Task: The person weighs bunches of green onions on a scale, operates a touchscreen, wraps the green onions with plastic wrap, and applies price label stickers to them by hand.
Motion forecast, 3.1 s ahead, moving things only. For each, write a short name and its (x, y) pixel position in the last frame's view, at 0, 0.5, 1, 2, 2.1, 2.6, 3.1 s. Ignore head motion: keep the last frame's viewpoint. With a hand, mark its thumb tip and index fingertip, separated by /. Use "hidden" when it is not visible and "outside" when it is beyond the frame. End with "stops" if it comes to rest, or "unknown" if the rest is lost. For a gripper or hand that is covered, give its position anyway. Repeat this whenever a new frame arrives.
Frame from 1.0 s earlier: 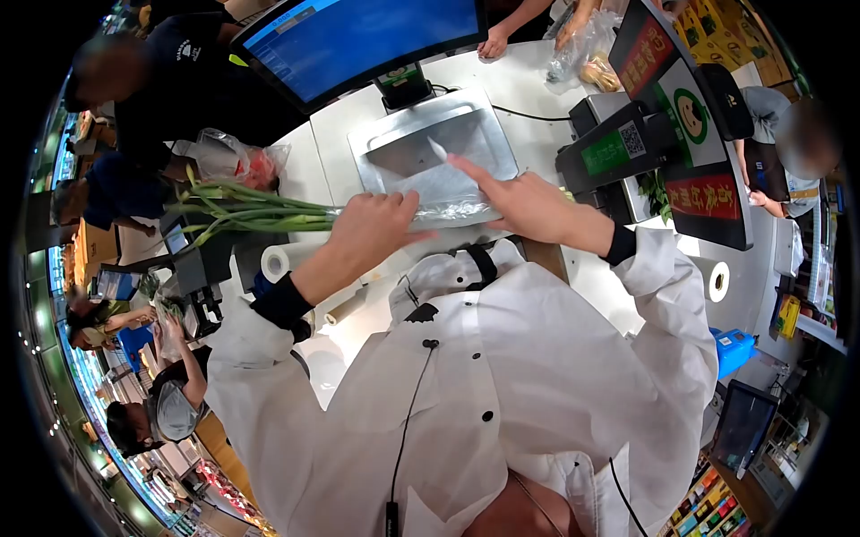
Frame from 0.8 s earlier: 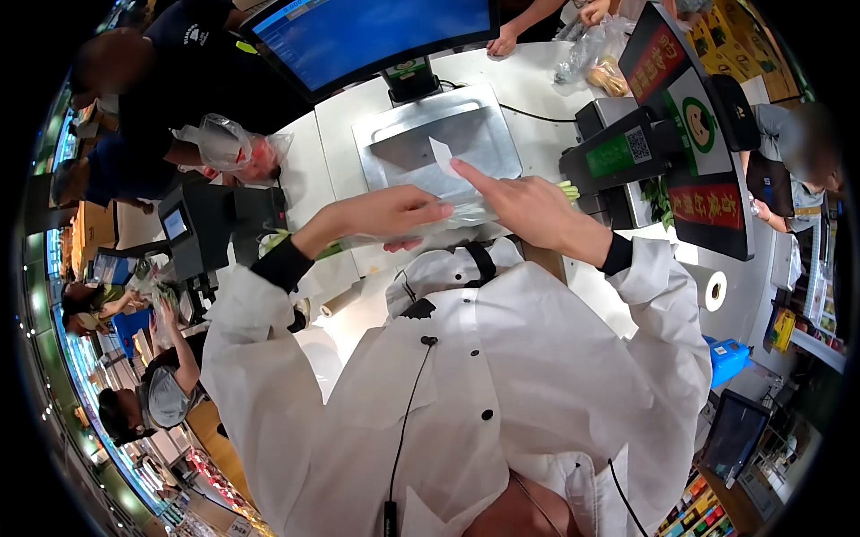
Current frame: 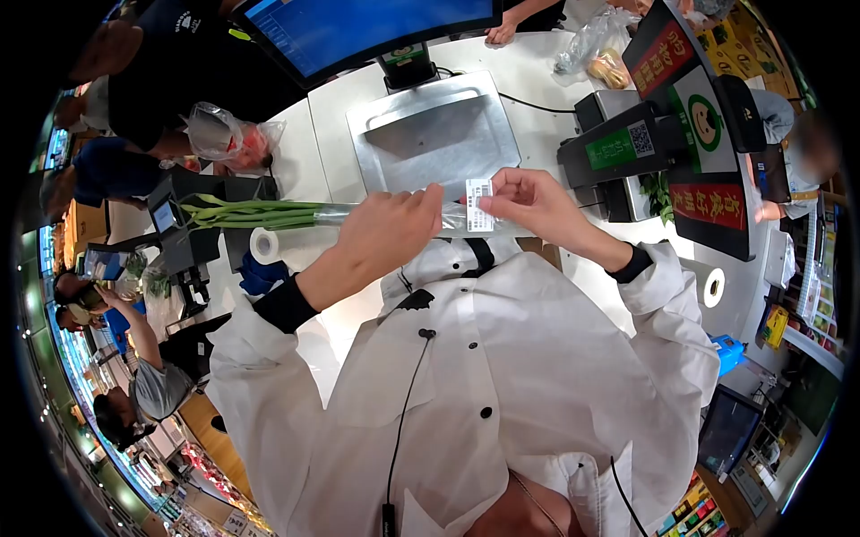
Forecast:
plastic-wrapped bunch of green onions: (383, 215) (382, 221) (381, 224) (494, 112) (482, 88) (466, 70) (511, 16)
white price label sticker: (478, 204) (470, 211) (462, 231) (556, 126) (544, 99) hidden hidden
left hand: (435, 212)/(422, 206) (428, 222)/(423, 204) (435, 229)/(432, 210) (521, 142)/(509, 121) (511, 115)/(497, 98) (508, 67)/(505, 60) (361, 213)/(357, 207)
right hand: (484, 204)/(486, 208) (469, 238)/(474, 195) (459, 254)/(464, 223) (558, 139)/(569, 124) (544, 113)/(557, 94) (550, 138)/(554, 120) (467, 215)/(463, 211)

